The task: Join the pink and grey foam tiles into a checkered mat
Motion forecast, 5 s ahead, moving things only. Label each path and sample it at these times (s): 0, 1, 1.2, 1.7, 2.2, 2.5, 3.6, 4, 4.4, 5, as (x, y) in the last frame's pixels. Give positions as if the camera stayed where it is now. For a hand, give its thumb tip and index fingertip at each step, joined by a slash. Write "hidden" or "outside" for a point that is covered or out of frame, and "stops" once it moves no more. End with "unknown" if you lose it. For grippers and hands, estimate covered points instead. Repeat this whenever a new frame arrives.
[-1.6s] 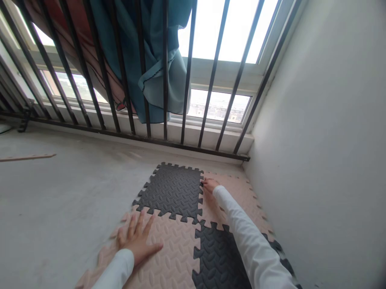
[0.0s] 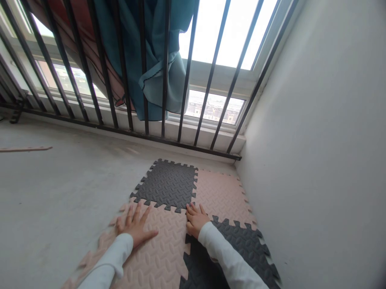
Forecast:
grey foam tile: (167, 184) (167, 184) (167, 184) (167, 184) (167, 191) (165, 197) (158, 207) stops
pink foam tile: (222, 196) (222, 196) (222, 196) (222, 196) (226, 202) (226, 207) (226, 214) stops
pink foam tile: (148, 245) (148, 245) (148, 245) (148, 245) (139, 248) (136, 248) (128, 261) (124, 272) (125, 269) (119, 270)
grey foam tile: (229, 251) (229, 251) (229, 251) (229, 251) outside outside outside outside outside outside
right hand: (187, 221)/(183, 211) (164, 215)/(163, 208) (183, 228)/(185, 209) outside/(238, 278) outside/(240, 280) outside outside outside outside/(227, 275) outside/(226, 272)

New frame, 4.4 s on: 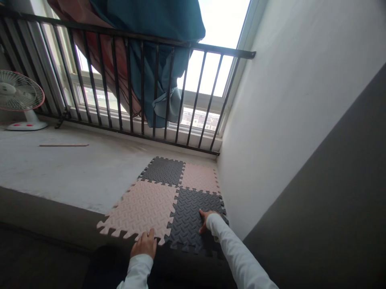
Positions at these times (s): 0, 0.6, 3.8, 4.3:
grey foam tile: (163, 171) (163, 170) (151, 202) hidden
pink foam tile: (144, 208) (141, 205) (122, 191) (133, 197)
left hand: (152, 238)/(153, 230) (151, 228)/(153, 222) (131, 206)/(129, 204) (142, 223)/(147, 216)
right hand: (201, 237)/(200, 209) (201, 236)/(199, 208) (172, 207)/(172, 202) (191, 195)/(193, 193)

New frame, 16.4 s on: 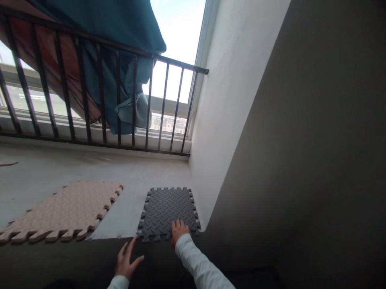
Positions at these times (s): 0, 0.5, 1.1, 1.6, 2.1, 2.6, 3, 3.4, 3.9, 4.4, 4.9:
pink foam tile: (69, 209) (69, 209) (69, 209) (69, 209) (69, 209) (69, 209) (79, 199) (81, 198) (78, 197) (64, 195) (45, 199)
left hand: (138, 253)/(135, 237) (142, 253)/(140, 234) (141, 249)/(142, 231) (142, 253)/(143, 233) (139, 253)/(142, 235) (87, 239)/(80, 235) (88, 230)/(81, 233) (86, 231)/(83, 231) (79, 230)/(75, 230) (50, 231)/(45, 233) (37, 233)/(31, 236)
right hand: (172, 241)/(172, 222) (176, 235)/(177, 223) (176, 232)/(178, 223) (181, 231)/(184, 218) (188, 229)/(187, 209) (189, 227)/(184, 215) stops

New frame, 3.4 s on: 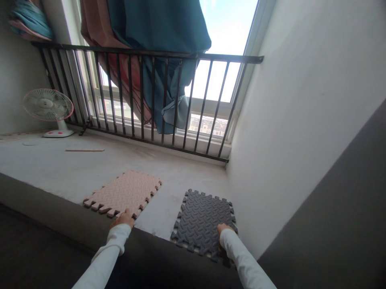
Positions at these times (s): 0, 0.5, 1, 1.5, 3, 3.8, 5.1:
pink foam tile: (125, 193) (125, 192) (117, 188) (104, 188) (154, 204) stops
left hand: (131, 218)/(130, 216) (127, 214)/(125, 212) (111, 208)/(108, 208) (105, 207)/(102, 207) (169, 231)/(167, 231) (172, 236)/(168, 233) (173, 240)/(178, 228)

